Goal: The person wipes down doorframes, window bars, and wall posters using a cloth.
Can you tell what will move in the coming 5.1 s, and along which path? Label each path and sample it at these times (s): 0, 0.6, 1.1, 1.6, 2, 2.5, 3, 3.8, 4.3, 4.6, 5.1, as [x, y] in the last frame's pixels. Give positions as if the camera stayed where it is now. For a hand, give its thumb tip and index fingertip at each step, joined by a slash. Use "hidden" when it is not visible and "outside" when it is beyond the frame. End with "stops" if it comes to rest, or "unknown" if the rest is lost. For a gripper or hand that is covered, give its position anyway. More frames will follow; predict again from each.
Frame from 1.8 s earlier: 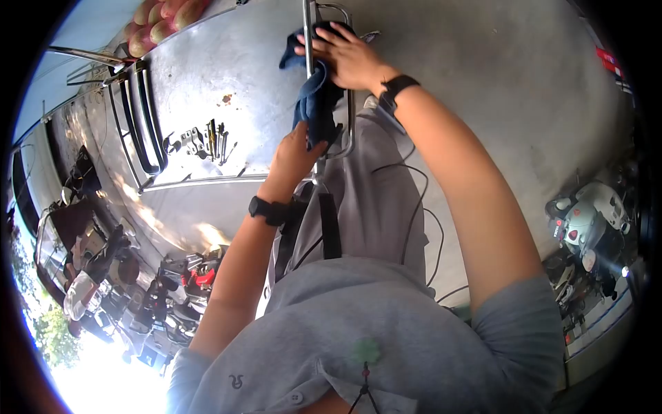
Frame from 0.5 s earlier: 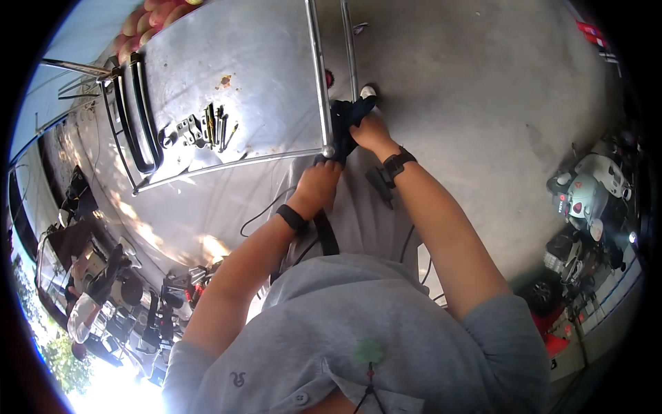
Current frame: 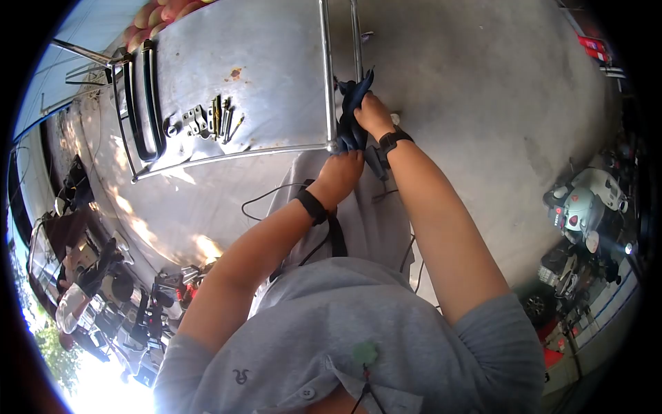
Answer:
dark blue cloth: [352, 114] [489, 119] [590, 94] [590, 76] hidden hidden hidden hidden hidden hidden hidden
left hand: [351, 170]/[354, 162] [408, 163]/[439, 131] [558, 28]/[528, 21] unknown
right hand: [359, 106]/[364, 101] [521, 107]/[517, 88] [618, 130]/[607, 96] [594, 98]/[590, 95] [607, 79]/[601, 76] unknown

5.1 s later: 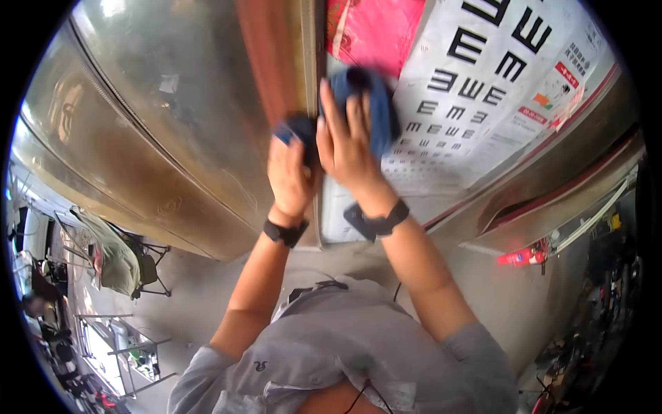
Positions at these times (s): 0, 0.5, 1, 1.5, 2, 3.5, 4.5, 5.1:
dark blue cloth: [336, 119] [346, 175] [543, 130] [566, 139] [492, 179] [314, 135] [301, 181] [318, 161]
left hand: [311, 156]/[299, 135] [321, 193]/[315, 175] [506, 172]/[512, 134] [528, 169]/[540, 144] [458, 213]/[463, 191] [313, 161]/[294, 136] [295, 193]/[267, 179] [314, 184]/[308, 166]
right hand: [323, 122]/[323, 85] [343, 182]/[342, 166] [557, 105]/[580, 105] [581, 100]/[596, 88] [496, 165]/[512, 151] [325, 157]/[311, 136] [314, 187]/[301, 174] [322, 174]/[316, 151]

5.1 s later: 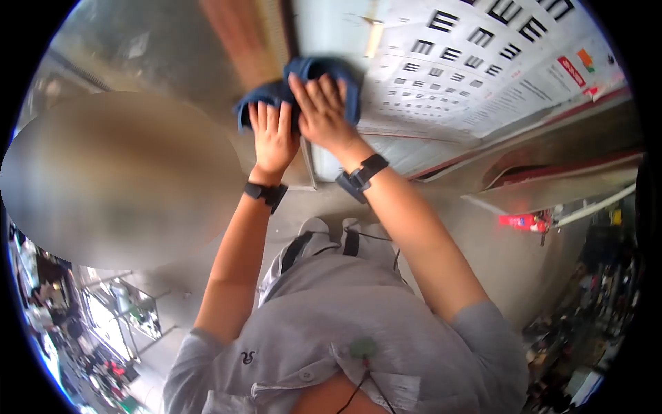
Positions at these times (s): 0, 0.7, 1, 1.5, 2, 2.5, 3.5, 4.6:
dark blue cloth: [295, 93] [370, 143] [447, 151] [448, 162] [391, 169] [345, 168] [419, 176] [568, 298]
left hand: [293, 122]/[282, 100] [343, 165]/[354, 152] [409, 165]/[418, 154] [410, 170]/[419, 164] [381, 180]/[387, 172] [355, 181]/[360, 173] [414, 183]/[429, 174] [580, 277]/[581, 273]
right hand: [300, 109]/[290, 81] [379, 155]/[376, 142] [454, 149]/[473, 144] [458, 159]/[475, 160] [390, 167]/[400, 175] [332, 165]/[340, 171] [416, 178]/[415, 175] [556, 321]/[557, 322]

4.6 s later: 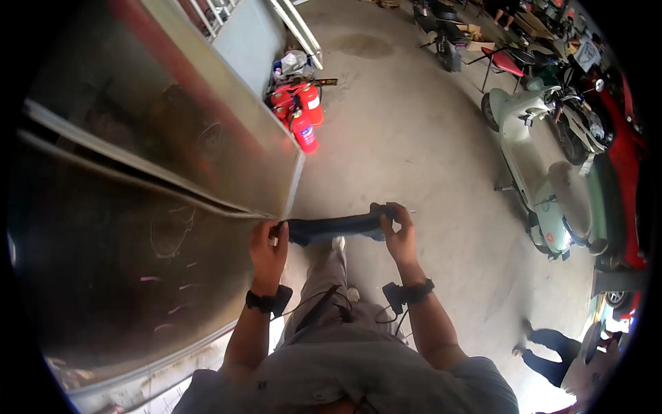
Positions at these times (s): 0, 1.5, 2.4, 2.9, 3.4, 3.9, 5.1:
dark blue cloth: [333, 226] [248, 8] outside outside outside outside hidden
left hand: [285, 225]/[278, 225] [219, 17]/[214, 18] outside outside outside outside unknown
right hand: [384, 216]/[389, 204] [265, 1]/outside outside outside outside outside unknown

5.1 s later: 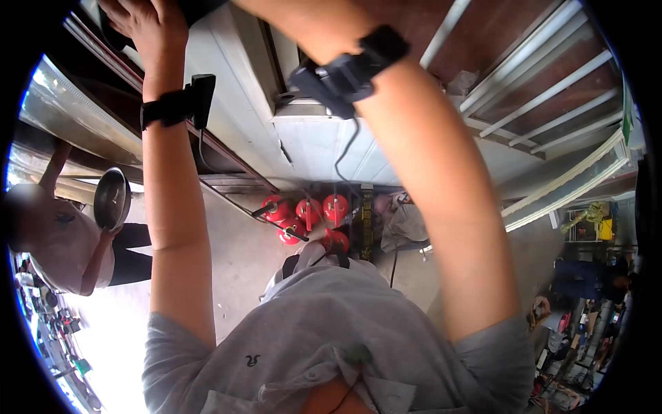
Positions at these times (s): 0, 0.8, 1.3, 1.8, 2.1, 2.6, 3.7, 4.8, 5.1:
dark blue cloth: hidden [324, 132] [438, 146] [457, 142] [501, 135] [461, 178] [446, 152] [425, 240] [425, 250]

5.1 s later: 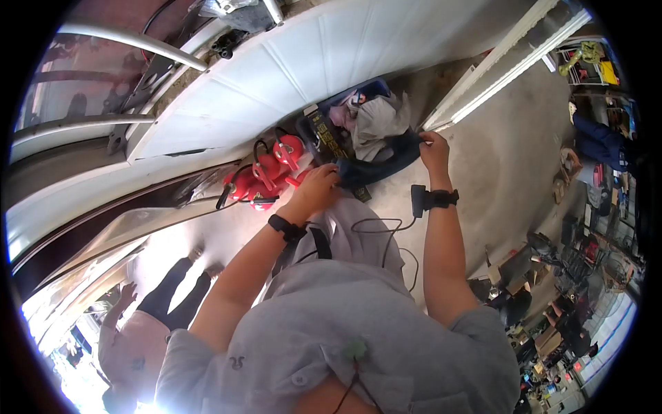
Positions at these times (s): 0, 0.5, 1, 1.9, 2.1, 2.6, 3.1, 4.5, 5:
dark blue cloth: [381, 168] [359, 158] [221, 105] [308, 75] [280, 103] [333, 191] [509, 242] [601, 80] hidden
left hand: [335, 189]/[337, 180] [305, 165]/[301, 159] [184, 159]/[179, 155] [268, 103]/[266, 97] [242, 143]/[239, 138] [271, 173]/[273, 165] [500, 224]/[499, 215] [600, 62]/[599, 59] unknown
right hand: [427, 138]/[427, 130] [422, 123]/[426, 115] [243, 74]/[261, 64] [332, 56]/[348, 57] [297, 72]/[313, 69] [377, 191]/[399, 170] [526, 246]/[531, 242] [603, 85]/[602, 83] unknown

